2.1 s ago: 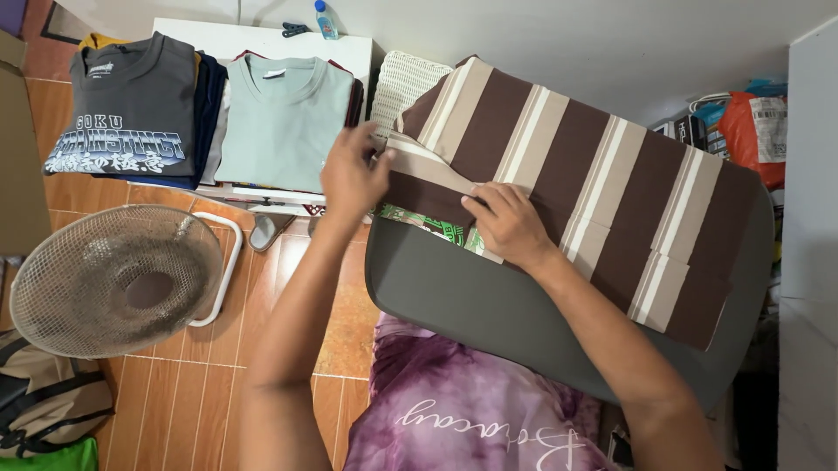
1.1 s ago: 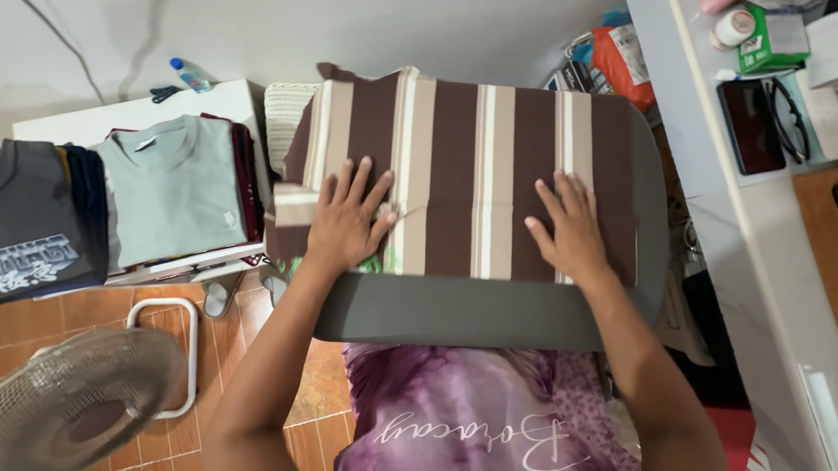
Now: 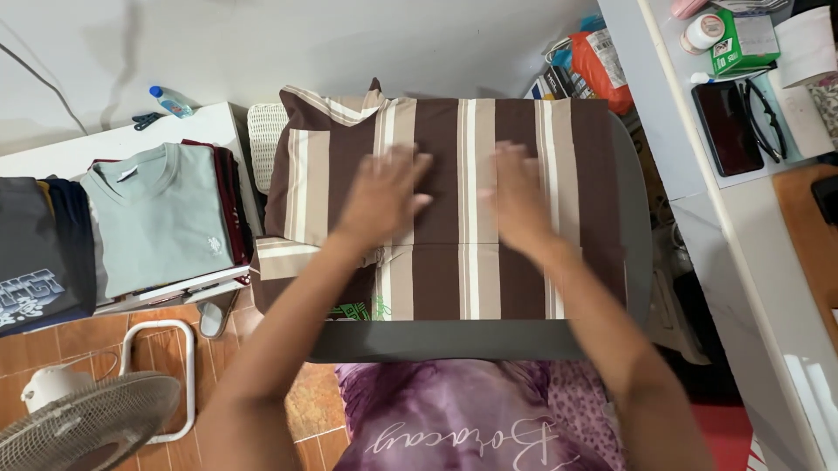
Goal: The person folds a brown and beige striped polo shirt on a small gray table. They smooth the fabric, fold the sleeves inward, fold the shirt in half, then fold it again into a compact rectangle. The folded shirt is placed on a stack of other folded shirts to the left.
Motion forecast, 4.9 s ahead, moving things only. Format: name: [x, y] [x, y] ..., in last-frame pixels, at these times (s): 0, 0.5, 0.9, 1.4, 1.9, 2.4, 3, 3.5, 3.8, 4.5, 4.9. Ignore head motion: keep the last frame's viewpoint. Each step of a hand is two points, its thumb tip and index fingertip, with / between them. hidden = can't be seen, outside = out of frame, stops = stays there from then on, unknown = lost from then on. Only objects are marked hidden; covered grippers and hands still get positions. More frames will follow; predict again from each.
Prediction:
brown and beige striped polo shirt: [445, 209] [445, 209] [445, 209] [445, 209] [446, 207] [449, 209] [446, 233] [448, 213] [445, 218] [442, 222] [459, 220]
left hand: [423, 195]/[416, 153] [357, 173]/[341, 133] [434, 204]/[434, 159] [444, 188]/[438, 145] [382, 119]/[391, 82] [361, 116]/[354, 110] [361, 219]/[372, 206] [366, 213]/[377, 203] [362, 224]/[377, 214] [426, 226]/[422, 204] [482, 229]/[480, 187]
right hand: [488, 189]/[500, 150] [557, 156]/[579, 123] [474, 205]/[485, 162] [455, 183]/[461, 143] [545, 116]/[554, 88] [567, 122]/[567, 118] [586, 219]/[573, 208] [602, 213]/[585, 203] [603, 212]/[587, 208] [555, 212]/[553, 188] [541, 206]/[562, 165]

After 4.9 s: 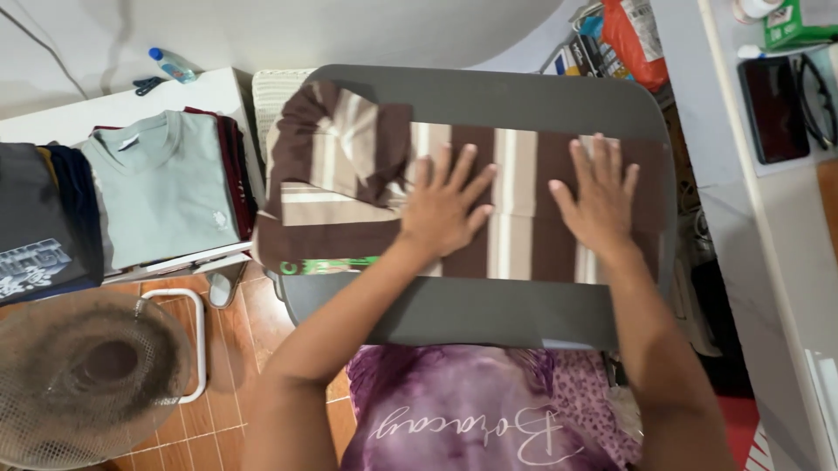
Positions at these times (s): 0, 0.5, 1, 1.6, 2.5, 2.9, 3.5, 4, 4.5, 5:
left hand: [489, 207]/[489, 163] [497, 210]/[490, 169] [362, 194]/[352, 172] [326, 175]/[319, 145] [294, 128]/[304, 117] [323, 164]/[325, 156] [358, 228]/[353, 190] [330, 208]/[339, 190] [323, 206]/[297, 176] [340, 227]/[335, 219]
right hand: [551, 184]/[575, 141] [538, 183]/[557, 141] [411, 146]/[433, 125] [380, 239]/[348, 223] [384, 259]/[357, 247] [378, 254]/[355, 249] [362, 205]/[350, 188] [414, 199]/[394, 176] [403, 175]/[394, 149] [401, 202]/[390, 198]

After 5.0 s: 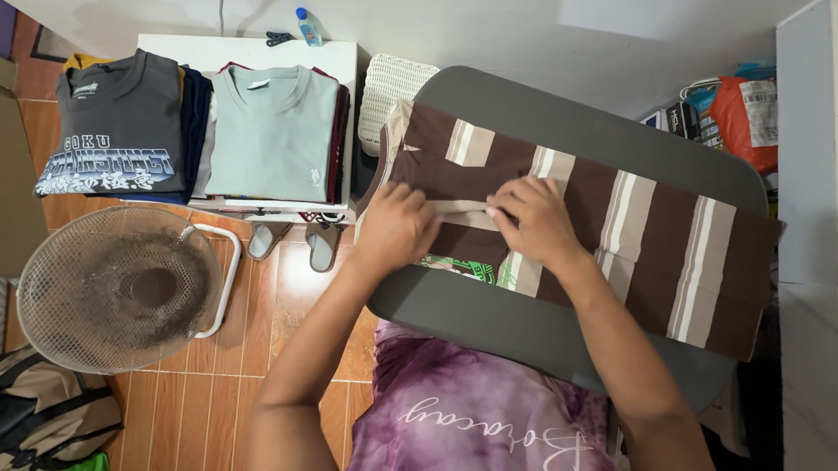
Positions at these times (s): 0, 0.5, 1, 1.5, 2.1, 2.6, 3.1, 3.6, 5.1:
left hand: [433, 215]/[431, 206] [453, 158]/[435, 116] [464, 161]/[449, 121] [443, 193]/[430, 145] [535, 187]/[540, 150] [544, 189]/[547, 152] [581, 247]/[596, 209] [581, 251]/[592, 209] [480, 215]/[478, 166]
right hand: [497, 210]/[488, 202] [494, 197]/[508, 160] [493, 193]/[507, 158] [519, 191]/[537, 158] [578, 198]/[597, 166] [700, 236]/[738, 220] [618, 254]/[645, 222] [623, 227]/[647, 195] [491, 217]/[510, 174]

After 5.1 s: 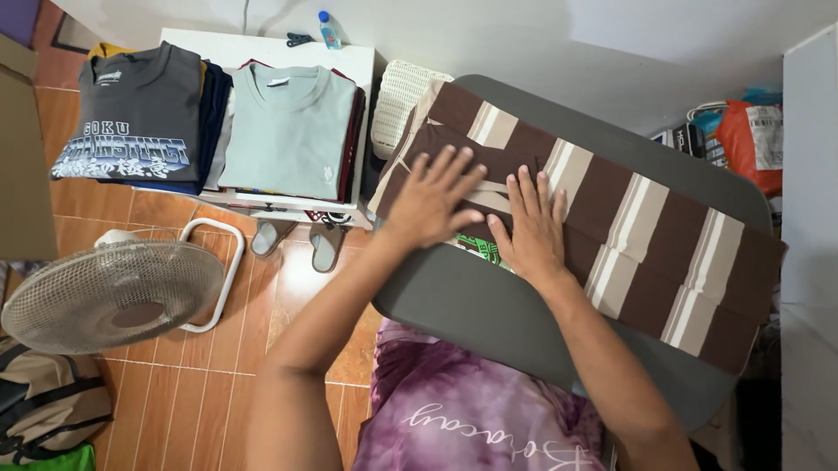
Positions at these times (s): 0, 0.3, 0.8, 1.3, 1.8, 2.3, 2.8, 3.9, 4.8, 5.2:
left hand: [479, 215]/[479, 166] [450, 153]/[425, 108] [468, 115]/[446, 83] [532, 192]/[538, 154] [537, 193]/[543, 156] [570, 246]/[580, 204] [628, 292]/[641, 246] [625, 293]/[638, 245] [597, 260]/[604, 206] [597, 263]/[603, 210]
right hand: [490, 218]/[511, 176] [488, 219]/[510, 178] [488, 219]/[511, 177] [562, 197]/[584, 166] [680, 242]/[724, 229] [623, 263]/[648, 232] [638, 254]/[659, 227] [675, 276]/[716, 261] [677, 219]/[701, 194] [638, 263]/[665, 231]

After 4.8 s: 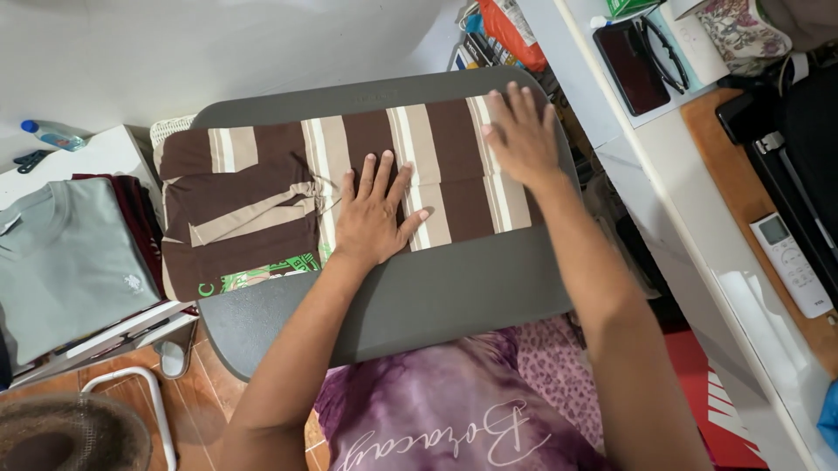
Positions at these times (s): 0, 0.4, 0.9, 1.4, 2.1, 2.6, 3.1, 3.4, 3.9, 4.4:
brown and beige striped polo shirt: [368, 187] [368, 187] [376, 188] [372, 186] [331, 191] [333, 191] [335, 192] [338, 191] [334, 193] [340, 191]
left hand: [425, 212]/[406, 162] [427, 215]/[408, 166] [449, 208]/[429, 158] [417, 195]/[402, 168] [395, 180]/[381, 161] [389, 184]/[369, 163] [392, 184]/[366, 159] [396, 187]/[369, 159] [428, 149]/[424, 113] [425, 163]/[414, 124]
right hand: [479, 134]/[487, 100] [471, 189]/[476, 149] [545, 144]/[557, 140] [540, 141]/[554, 131] [435, 182]/[436, 165] [450, 184]/[453, 168] [460, 122]/[468, 97] [467, 121]/[473, 96] [444, 139]/[439, 112] [443, 144]/[440, 112]

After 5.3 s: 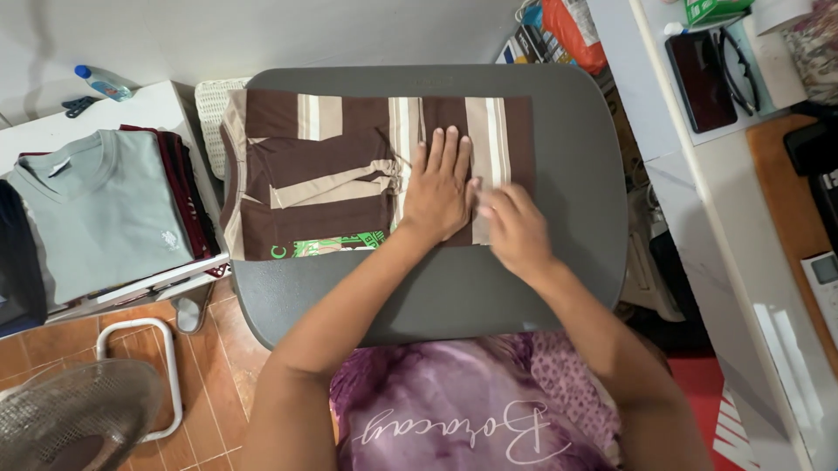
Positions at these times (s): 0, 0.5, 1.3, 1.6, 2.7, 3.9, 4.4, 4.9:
brown and beige striped polo shirt: [382, 173] [382, 173] [382, 173] [382, 173] [382, 173] [382, 173] [375, 179] [413, 177]
left hand: [478, 182]/[462, 140] [468, 186]/[457, 141] [453, 150]/[444, 106] [446, 149]/[441, 106] [401, 176]/[385, 133] [355, 149]/[329, 101] [306, 181]/[272, 144] [328, 186]/[295, 153]
right hand: [479, 216]/[475, 208] [462, 157]/[482, 111] [468, 187]/[482, 149] [453, 131]/[470, 92] [411, 216]/[420, 167] [383, 213]/[387, 160] [498, 169]/[519, 135] [550, 161]/[565, 143]

